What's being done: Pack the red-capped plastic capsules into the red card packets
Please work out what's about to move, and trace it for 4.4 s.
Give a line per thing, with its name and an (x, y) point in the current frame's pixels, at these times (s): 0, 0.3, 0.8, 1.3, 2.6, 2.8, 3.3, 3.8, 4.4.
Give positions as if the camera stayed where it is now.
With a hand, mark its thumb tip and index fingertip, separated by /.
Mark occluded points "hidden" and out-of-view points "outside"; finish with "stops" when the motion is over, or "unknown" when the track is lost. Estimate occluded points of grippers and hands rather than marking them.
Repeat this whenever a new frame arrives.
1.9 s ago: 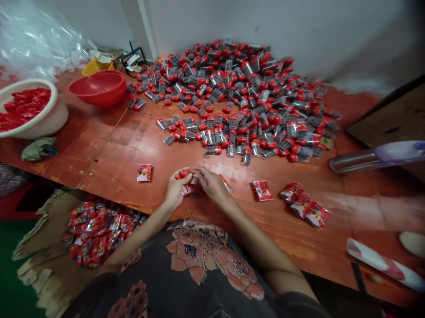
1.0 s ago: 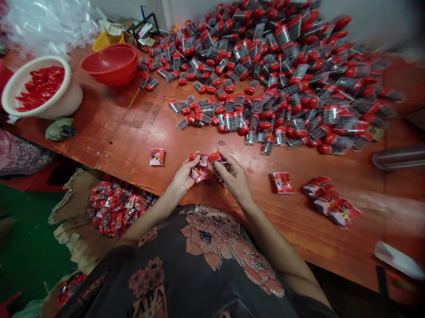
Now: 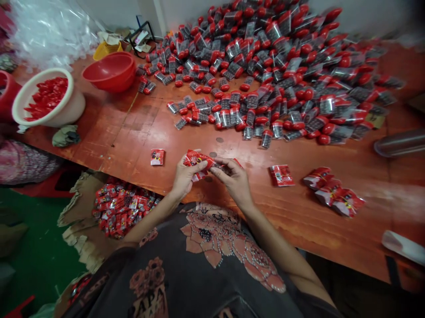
stack of red card packets: (195, 167) (194, 165) (196, 167) (199, 173) (204, 161) (203, 155) (199, 159) (197, 162) (198, 163)
red-capped plastic capsule: (266, 139) (266, 139) (266, 139) (266, 139) (266, 139) (261, 139) (247, 142) (216, 158) (216, 160)
red card packet: (196, 159) (196, 158) (200, 160) (202, 157) (222, 170) (223, 173) (223, 173) hidden hidden
left hand: (206, 161)/(198, 150) (207, 164)/(198, 149) (209, 168)/(201, 151) (207, 161)/(201, 155) (211, 151)/(207, 148) (206, 147)/(203, 149) (199, 144)/(200, 152) (203, 147)/(200, 152) (208, 155)/(200, 152)
right hand: (214, 168)/(213, 159) (213, 169)/(211, 162) (216, 166)/(214, 160) (215, 171)/(215, 158) (217, 149)/(210, 142) (248, 135)/(245, 129) (246, 146)/(246, 137) (218, 161)/(217, 154) (217, 162)/(216, 156)

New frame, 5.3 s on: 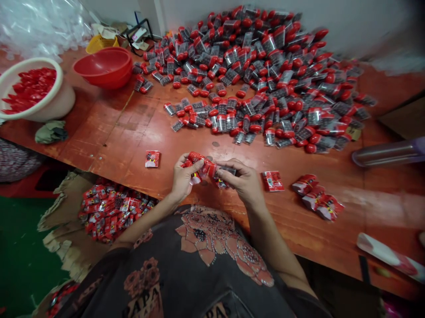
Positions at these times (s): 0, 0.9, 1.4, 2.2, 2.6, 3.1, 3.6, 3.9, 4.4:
stack of red card packets: (193, 170) (194, 172) (198, 182) (196, 183) (197, 184) (199, 186) (201, 184) (199, 170) (196, 170)
red card packet: (197, 159) (196, 159) (195, 160) (201, 157) (202, 160) (202, 163) (210, 170) (217, 179) (217, 179)
left hand: (203, 160)/(195, 158) (205, 163)/(195, 158) (209, 170)/(200, 162) (212, 168)/(207, 163) (214, 171)/(210, 165) (215, 171)/(211, 170) (217, 172)/(213, 171) (206, 167)/(205, 155) (204, 163)/(201, 157)
right hand: (219, 171)/(215, 163) (217, 171)/(214, 162) (209, 176)/(208, 167) (212, 176)/(214, 167) (214, 175)/(214, 168) (217, 175)/(219, 160) (220, 177)/(220, 175) (235, 173)/(239, 166) (215, 160)/(214, 150)

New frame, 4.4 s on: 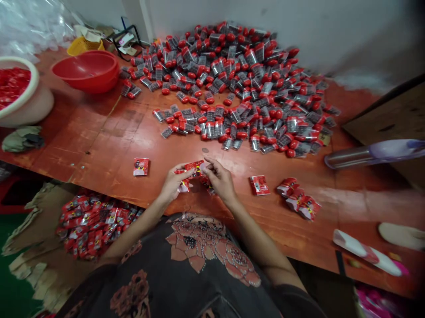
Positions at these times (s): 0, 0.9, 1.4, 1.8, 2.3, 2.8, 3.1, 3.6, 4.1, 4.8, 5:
stack of red card packets: (187, 178) (180, 165) (182, 170) (179, 175) (182, 182) (182, 185) (180, 189) (179, 206) (180, 223) (180, 206) (183, 201)
red-capped plastic capsule: hidden (235, 130) (200, 166) (199, 172) (203, 174) (203, 178) (201, 183) (200, 203) (205, 211) (203, 196) (203, 186)
red card packet: hidden hidden hidden (183, 159) (188, 164) (189, 168) (182, 172) (182, 190) (183, 202) (188, 185) (191, 172)
left hand: (194, 171)/(191, 164) (181, 152)/(181, 157) (185, 154)/(185, 160) (189, 161)/(186, 165) (199, 174)/(193, 168) (191, 168)/(189, 174) (193, 171)/(188, 175) (193, 191)/(187, 191) (195, 212)/(188, 199) (196, 196)/(190, 183) (194, 183)/(188, 173)
right hand: (205, 168)/(203, 158) (232, 134)/(231, 130) (202, 173)/(202, 161) (204, 177)/(200, 166) (206, 180)/(203, 169) (210, 181)/(205, 171) (210, 186)/(204, 176) (212, 208)/(207, 195) (215, 218)/(211, 203) (210, 201)/(206, 189) (210, 194)/(207, 181)

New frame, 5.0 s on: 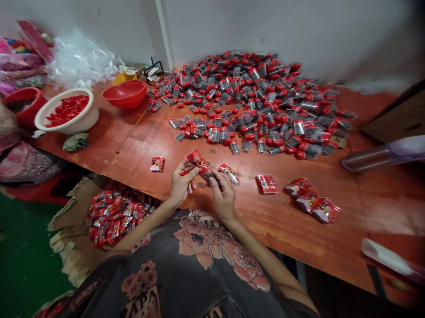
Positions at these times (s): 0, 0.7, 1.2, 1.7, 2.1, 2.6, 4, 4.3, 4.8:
stack of red card packets: (189, 183) (192, 178) (195, 179) (192, 178) (193, 178) (191, 180) (197, 185) (206, 183) (190, 191)
red-capped plastic capsule: (207, 172) (209, 170) (210, 169) (211, 171) (212, 171) (211, 173) (204, 195) (201, 206) (211, 197)
red card packet: (197, 160) (198, 160) (199, 157) (199, 157) (198, 158) (198, 161) (203, 169) (209, 178) (195, 177)
left hand: (198, 167)/(194, 162) (207, 168)/(202, 163) (204, 163)/(202, 165) (201, 163)/(196, 169) (199, 161)/(198, 168) (204, 168)/(197, 171) (204, 175)/(201, 175) (209, 184)/(205, 183) (198, 182)/(197, 179)
right hand: (213, 179)/(210, 168) (212, 177)/(211, 166) (214, 177)/(212, 166) (218, 175)/(216, 166) (220, 175)/(218, 166) (217, 177)/(213, 167) (206, 200)/(205, 189) (201, 207)/(196, 201) (211, 199)/(210, 189)

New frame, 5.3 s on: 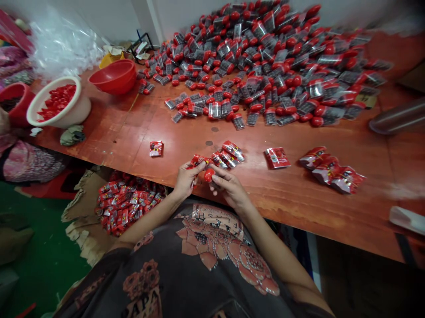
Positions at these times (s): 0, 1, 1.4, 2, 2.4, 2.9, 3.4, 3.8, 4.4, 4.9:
stack of red card packets: (195, 170) (191, 172) (191, 172) (187, 164) (186, 156) (192, 153) (199, 151) (202, 148) (201, 137) (198, 136)
red-capped plastic capsule: (211, 177) (212, 163) (211, 163) (208, 158) (207, 144) hidden hidden hidden hidden hidden
red card packet: (199, 162) (197, 156) (197, 155) (190, 148) (195, 138) (205, 141) (210, 142) (216, 155) stops
left hand: (205, 162)/(204, 164) (200, 155)/(199, 160) (201, 156)/(200, 161) (204, 154)/(199, 151) (199, 140)/(196, 141) (208, 142)/(204, 143) (202, 137)/(200, 128) (206, 137)/(207, 138) (209, 134)/(206, 135) (204, 129)/(202, 134)
right hand: (211, 177)/(206, 164) (213, 168)/(214, 159) (214, 167)/(213, 158) (211, 165)/(208, 153) (208, 150)/(209, 140) (211, 148)/(212, 148) (205, 147)/(205, 140) (213, 141)/(212, 132) (221, 124)/(215, 121) (239, 130)/(239, 126)

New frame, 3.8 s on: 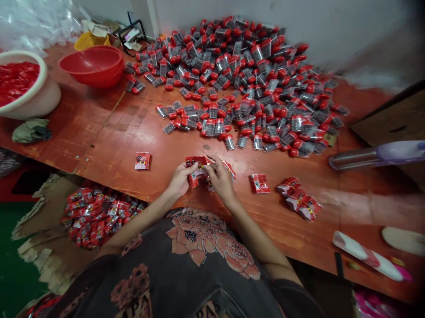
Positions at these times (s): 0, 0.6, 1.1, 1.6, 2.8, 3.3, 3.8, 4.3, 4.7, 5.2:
stack of red card packets: (195, 173) (194, 160) (191, 159) (191, 162) (193, 161) (199, 160) stops
red-capped plastic capsule: (228, 142) (228, 142) (231, 149) (211, 164) (215, 166) (219, 165) (216, 165) (223, 164) (224, 160) (222, 166)
red card packet: hidden hidden hidden (197, 153) (197, 153) (203, 151) (203, 154) (215, 156) (214, 148) (213, 153)
left hand: (200, 163)/(200, 161) (203, 159)/(199, 157) (199, 153)/(195, 156) (201, 152)/(198, 154) (210, 155)/(202, 157) (214, 155)/(204, 160) (217, 159)/(208, 164) (215, 157)/(207, 164) (215, 153)/(208, 161) (220, 158)/(209, 163)
right hand: (206, 166)/(206, 156) (215, 148)/(209, 142) (230, 152)/(230, 147) (211, 172)/(214, 159) (216, 170)/(217, 160) (218, 168)/(215, 158) (221, 168)/(219, 158) (224, 166)/(222, 156) (229, 166)/(227, 156) (223, 170)/(224, 159)

